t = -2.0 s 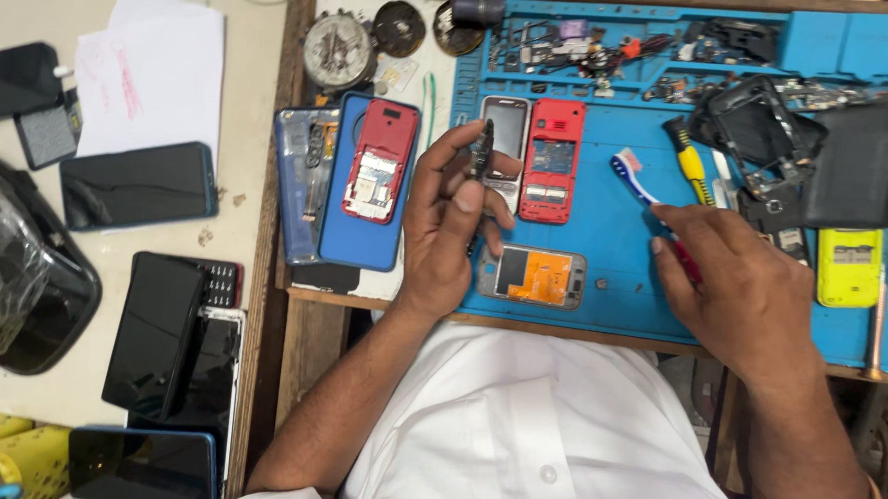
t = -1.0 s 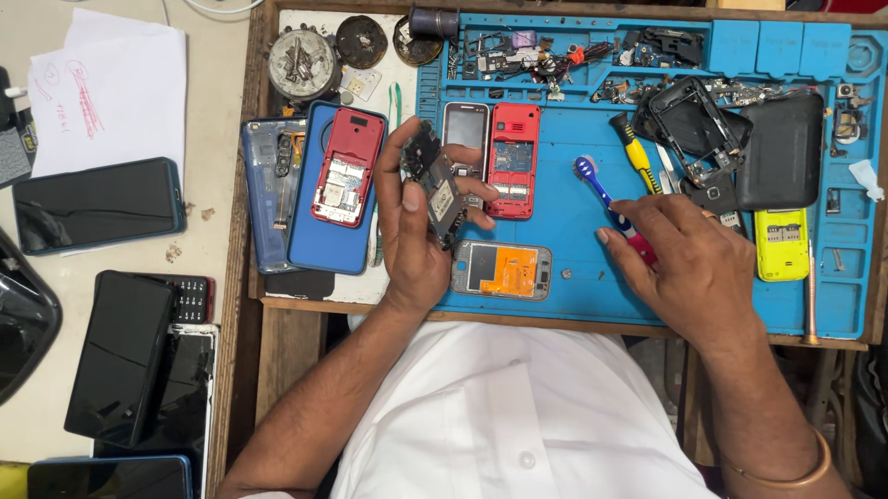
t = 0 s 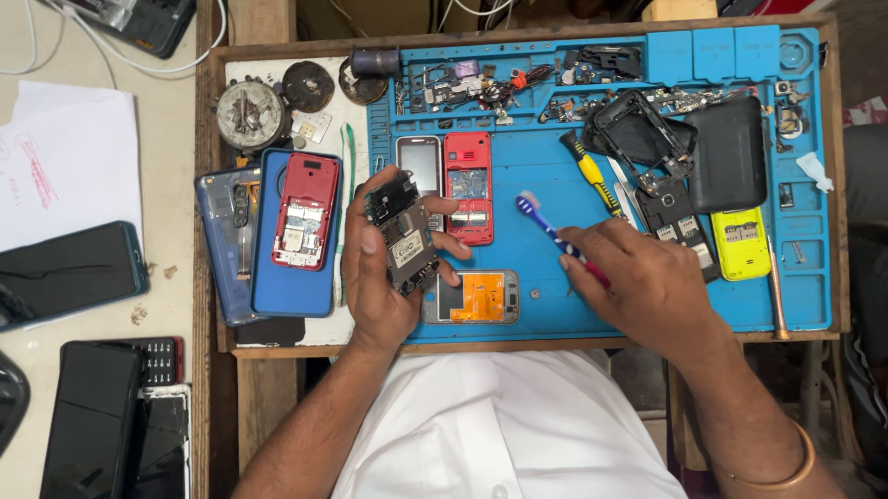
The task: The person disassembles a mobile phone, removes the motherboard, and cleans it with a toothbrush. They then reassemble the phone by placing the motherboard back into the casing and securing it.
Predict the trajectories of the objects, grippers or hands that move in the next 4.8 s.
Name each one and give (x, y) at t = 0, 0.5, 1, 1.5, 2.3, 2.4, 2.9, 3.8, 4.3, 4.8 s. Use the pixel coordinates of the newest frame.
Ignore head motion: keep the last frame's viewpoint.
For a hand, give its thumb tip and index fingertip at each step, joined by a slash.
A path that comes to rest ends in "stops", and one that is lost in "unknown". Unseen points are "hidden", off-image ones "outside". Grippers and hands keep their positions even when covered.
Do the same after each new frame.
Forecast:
phone motherboard with metal shield and teal back: (402, 233) (402, 233) (404, 235) (401, 234) (420, 217) (419, 215) (434, 227) (425, 226) stops
blue and pink toothbrush: (559, 241) (544, 253) (539, 259) (550, 251) (563, 266) stops
black plastic phone mid-frame: (641, 137) (641, 137) (641, 137) (641, 137) (678, 139) (669, 138) (584, 206) (599, 197) (632, 219) (664, 215)
left hand: (366, 228)/(393, 171) (364, 229)/(393, 171) (363, 226)/(397, 171) (358, 224)/(393, 171) (377, 202)/(419, 151) (372, 201)/(417, 151) (394, 215)/(435, 168) (386, 216)/(444, 182) (383, 217)/(447, 184) (373, 219)/(451, 203)
right hand: (566, 263)/(565, 236) (552, 281)/(551, 252) (551, 287)/(551, 256) (560, 278)/(552, 249) (671, 204)/(678, 193) (683, 214)/(689, 200) (608, 251)/(605, 233) (630, 235)/(621, 219) (639, 223)/(654, 221) (683, 208)/(691, 212)

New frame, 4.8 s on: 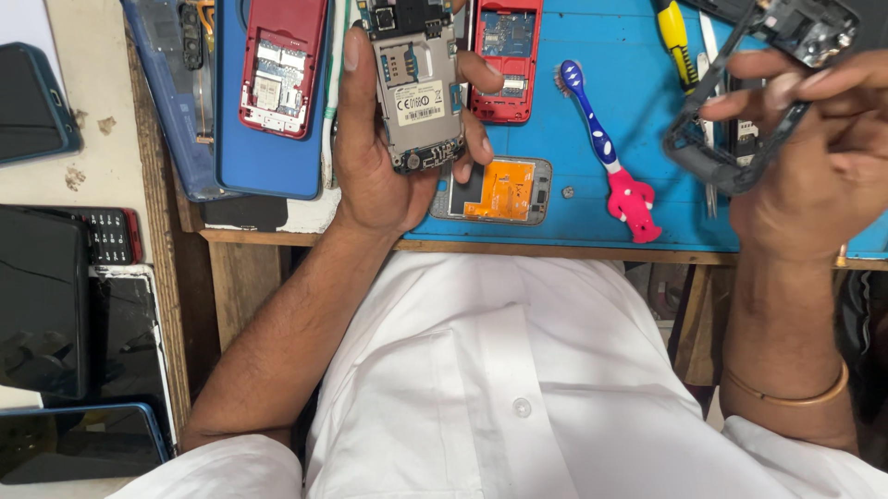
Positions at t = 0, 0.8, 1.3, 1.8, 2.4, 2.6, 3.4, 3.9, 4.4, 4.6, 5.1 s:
phone motherboard with metal shield and teal back: (419, 86) (410, 99) (422, 109) (509, 77) (561, 120) stops
black plastic phone mid-frame: (760, 90) (691, 69) (642, 39) stops
grey phone display housing with orange film: (494, 190) (494, 190) (494, 190) (594, 120) (685, 92) (634, 125) (605, 122) (580, 134) (578, 133) (581, 137) (588, 133)
left hand: (344, 56)/(464, 44) (341, 69)/(465, 88) (362, 78)/(478, 85) (499, 149)/(500, 38) (585, 195)/(558, 69) (578, 175)/(563, 66) (558, 155)/(541, 137) (547, 148)/(561, 121) (548, 154)/(552, 114) (556, 164)/(557, 124) (561, 165)/(562, 111)
right hand: (796, 79)/(806, 86) (703, 122)/(721, 84) (515, 225)/(526, 161) (639, 134)/(684, 96) (743, 83)/(789, 32) (691, 111)/(724, 60) (595, 170)/(612, 104) (622, 174)/(607, 138) (617, 175)/(610, 139) (614, 163)/(610, 139) (618, 160)/(638, 89)

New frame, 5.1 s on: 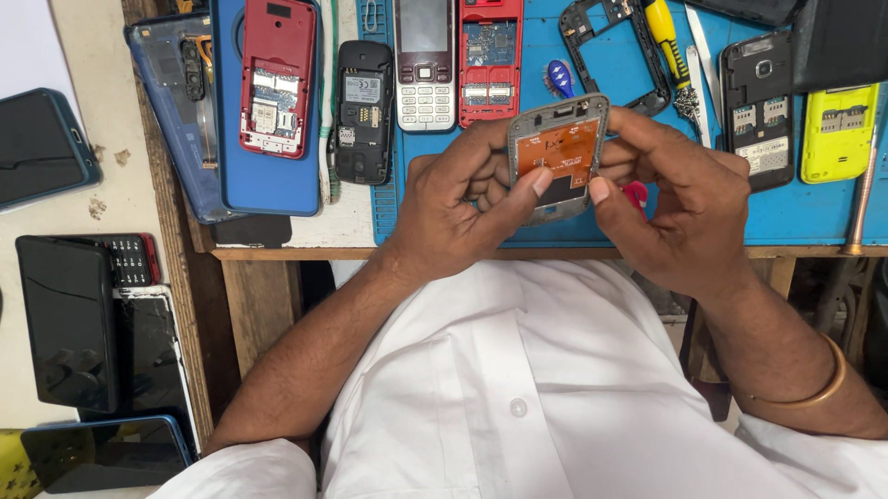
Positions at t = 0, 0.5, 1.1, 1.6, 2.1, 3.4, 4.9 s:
grey phone display housing with orange film: (556, 158) (567, 167) (552, 157) (565, 161) (573, 167) (524, 179) (511, 170)
left hand: (540, 183)/(539, 132) (549, 201)/(546, 152) (534, 171)/(508, 76) (550, 191)/(527, 96) (559, 210)/(541, 114) (531, 180)/(522, 109) (535, 182)/(520, 128)
right hand: (596, 175)/(608, 109) (593, 175)/(609, 136) (613, 169)/(596, 111) (600, 173)/(611, 114) (602, 172)/(615, 131) (572, 201)/(570, 150) (552, 202)/(556, 160)

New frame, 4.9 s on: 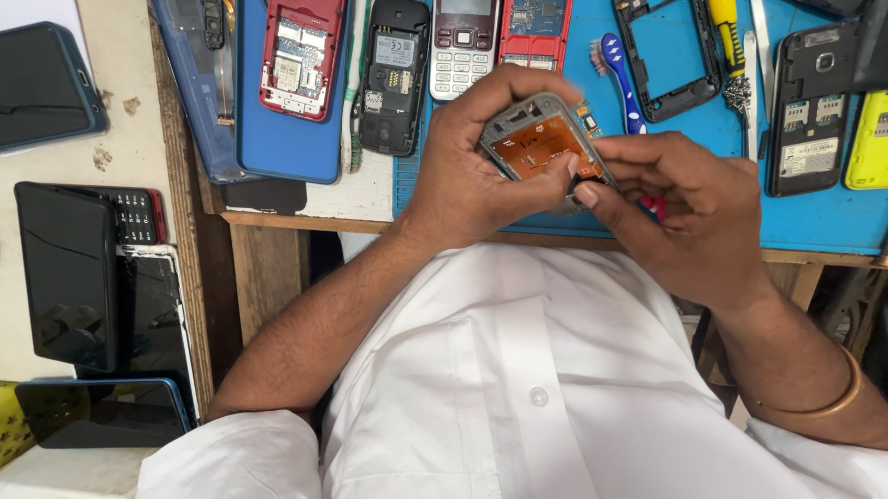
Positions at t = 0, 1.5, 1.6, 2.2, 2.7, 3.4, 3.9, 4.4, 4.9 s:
grey phone display housing with orange film: (547, 150) (608, 155) (600, 148) (605, 164) (606, 158) (605, 176) (594, 123) (606, 138) (617, 145)
left hand: (571, 164)/(563, 104) (597, 203)/(600, 150) (593, 197)/(597, 148) (598, 205)/(602, 144) (596, 202)/(602, 135) (603, 220)/(618, 149) (570, 146)/(571, 91) (577, 163)/(585, 97) (592, 181)/(598, 109)
right hand: (586, 186)/(596, 141) (649, 155)/(647, 146) (657, 152)/(648, 142) (656, 158)/(652, 153) (643, 170)/(642, 154) (651, 167)/(647, 172) (637, 159)/(645, 103) (640, 151)/(677, 84) (644, 154)/(667, 109)

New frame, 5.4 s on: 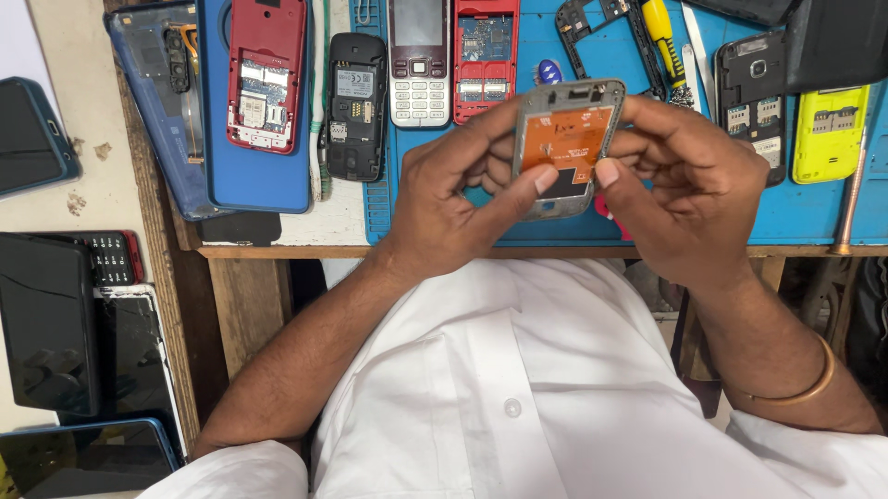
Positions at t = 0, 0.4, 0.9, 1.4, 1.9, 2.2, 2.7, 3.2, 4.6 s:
grey phone display housing with orange film: (566, 148) (562, 141) (573, 136) (568, 141) (565, 146) (567, 143) (564, 148) (557, 153) (561, 184)
left hand: (546, 181)/(531, 103) (535, 169)/(515, 81) (513, 148)/(510, 78) (515, 150)/(505, 72) (515, 148)/(509, 75) (501, 140)/(508, 75) (518, 153)/(509, 82) (514, 149)/(511, 86) (533, 175)/(535, 107)
right hand: (604, 162)/(612, 104) (625, 150)/(614, 108) (634, 140)/(623, 99) (634, 139)/(627, 98) (627, 145)/(623, 101) (628, 141)/(622, 100) (621, 149)/(622, 104) (616, 156)/(615, 110) (641, 138)/(616, 123)

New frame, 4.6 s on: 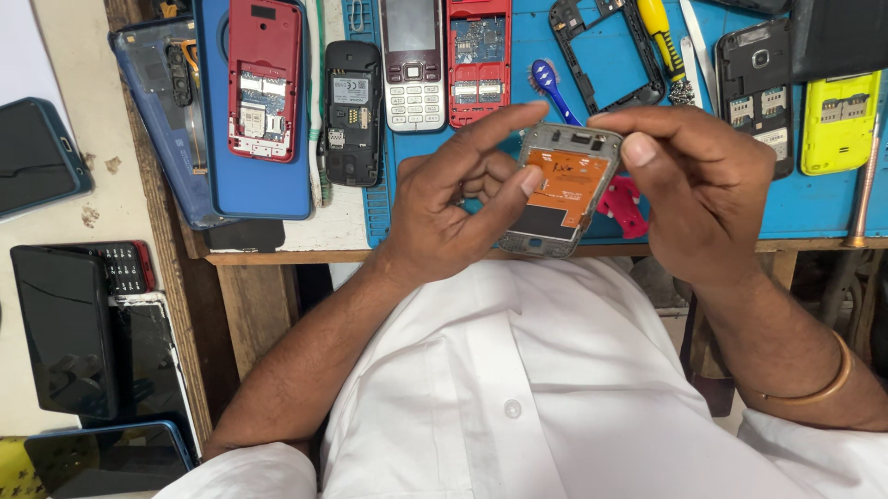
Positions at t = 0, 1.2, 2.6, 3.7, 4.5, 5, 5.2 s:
grey phone display housing with orange film: (559, 189) (560, 188) (602, 127) (609, 116) (630, 97) (679, 60) (689, 60)
left hand: (532, 180)/(531, 114) (539, 189)/(542, 125) (552, 218)/(538, 116) (549, 210)/(544, 123) (506, 154)/(512, 101) (520, 209)/(504, 143) (514, 212)/(497, 151)
right hand: (638, 142)/(612, 127) (625, 146)/(614, 123) (639, 131)/(674, 40) (638, 137)/(635, 64) (647, 132)/(662, 43) (706, 92)/(729, 10) (713, 91)/(739, 3)

